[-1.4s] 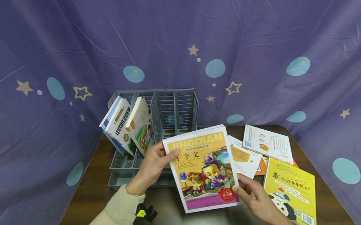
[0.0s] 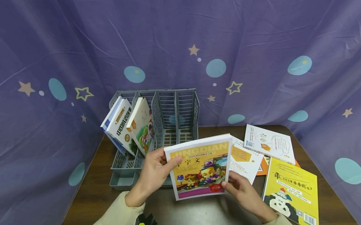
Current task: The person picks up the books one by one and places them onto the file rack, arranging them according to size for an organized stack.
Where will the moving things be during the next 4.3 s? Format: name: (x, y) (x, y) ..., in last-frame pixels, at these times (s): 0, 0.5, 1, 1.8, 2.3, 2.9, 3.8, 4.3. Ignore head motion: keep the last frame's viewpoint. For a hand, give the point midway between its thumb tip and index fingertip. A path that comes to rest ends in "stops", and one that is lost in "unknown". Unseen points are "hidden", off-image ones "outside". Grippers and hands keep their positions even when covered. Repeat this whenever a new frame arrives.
yellow and magenta JINGDIAN book: (199, 167) (197, 167) (194, 164) (168, 152) (148, 144) (131, 139) (120, 134) (119, 134)
left hand: (178, 155) (176, 155) (171, 154) (142, 148) (122, 142) (104, 138) (95, 134) (95, 135)
right hand: (216, 179) (216, 179) (216, 178) (235, 168) (254, 163) (255, 167) stops

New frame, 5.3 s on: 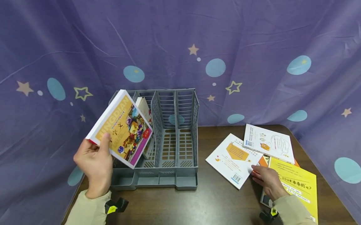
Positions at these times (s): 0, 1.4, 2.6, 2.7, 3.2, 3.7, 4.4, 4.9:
yellow and magenta JINGDIAN book: (122, 129) (136, 129) (139, 128) (140, 128) (141, 126) (142, 124) (145, 123) (145, 122)
left hand: (101, 131) (120, 129) (126, 130) (127, 131) (130, 128) (134, 126) (137, 129) (138, 127)
right hand: (249, 167) (255, 160) (269, 152) (268, 152) (267, 151) (264, 151) stops

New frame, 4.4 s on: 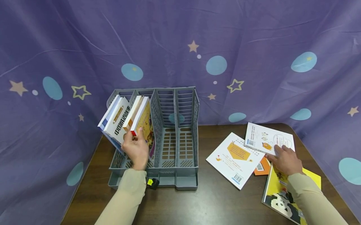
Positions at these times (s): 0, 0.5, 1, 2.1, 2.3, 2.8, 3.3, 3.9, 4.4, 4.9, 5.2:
white book with orange cartoon cat: (269, 139) (269, 139) (269, 139) (267, 139) (267, 139) (266, 139) (264, 140) (258, 141) (255, 141) (254, 143) (250, 145)
left hand: (135, 128) (137, 127) (138, 133) (134, 140) (132, 142) (134, 145) (137, 147) (151, 148) (161, 150) (170, 151) (174, 154)
right hand: (265, 152) (265, 153) (266, 153) (270, 156) (273, 155) (274, 154) (272, 153) (271, 150) (270, 149) (270, 146) (267, 146)

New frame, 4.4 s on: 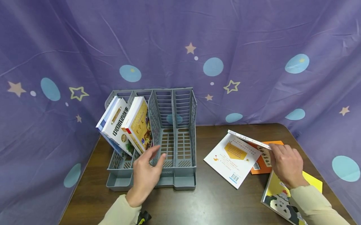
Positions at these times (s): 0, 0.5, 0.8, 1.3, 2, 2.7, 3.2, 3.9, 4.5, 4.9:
white book with orange cartoon cat: (252, 140) (250, 143) (246, 145) (239, 150) (228, 165) (223, 181) (218, 186) (213, 188) stops
left hand: (159, 150) (168, 151) (172, 153) (181, 156) (199, 163) (215, 177) (214, 187) (213, 190) (213, 190) (209, 188)
right hand: (266, 148) (266, 146) (263, 145) (258, 147) (244, 160) (236, 174) (231, 180) (228, 184) (226, 183) (230, 178)

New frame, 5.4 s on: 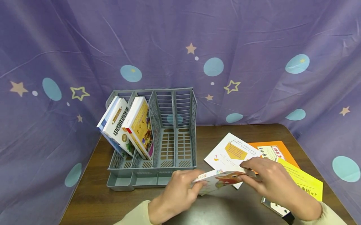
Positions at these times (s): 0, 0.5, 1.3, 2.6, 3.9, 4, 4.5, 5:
white book with orange cartoon cat: (214, 181) (210, 170) (177, 145) (145, 130) (156, 123) stops
yellow panda book: (299, 185) (299, 185) (290, 192) stops
left hand: (204, 182) (192, 171) (159, 152) (131, 140) (150, 135) (151, 134) stops
right hand: (234, 173) (245, 164) (273, 160) (298, 174) stops

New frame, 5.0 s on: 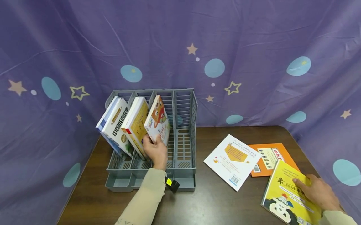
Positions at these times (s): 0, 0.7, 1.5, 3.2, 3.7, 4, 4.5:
yellow panda book: (292, 196) (292, 196) (290, 196) hidden (280, 194) (280, 193) (279, 190)
left hand: (152, 133) (151, 137) (151, 137) (150, 141) stops

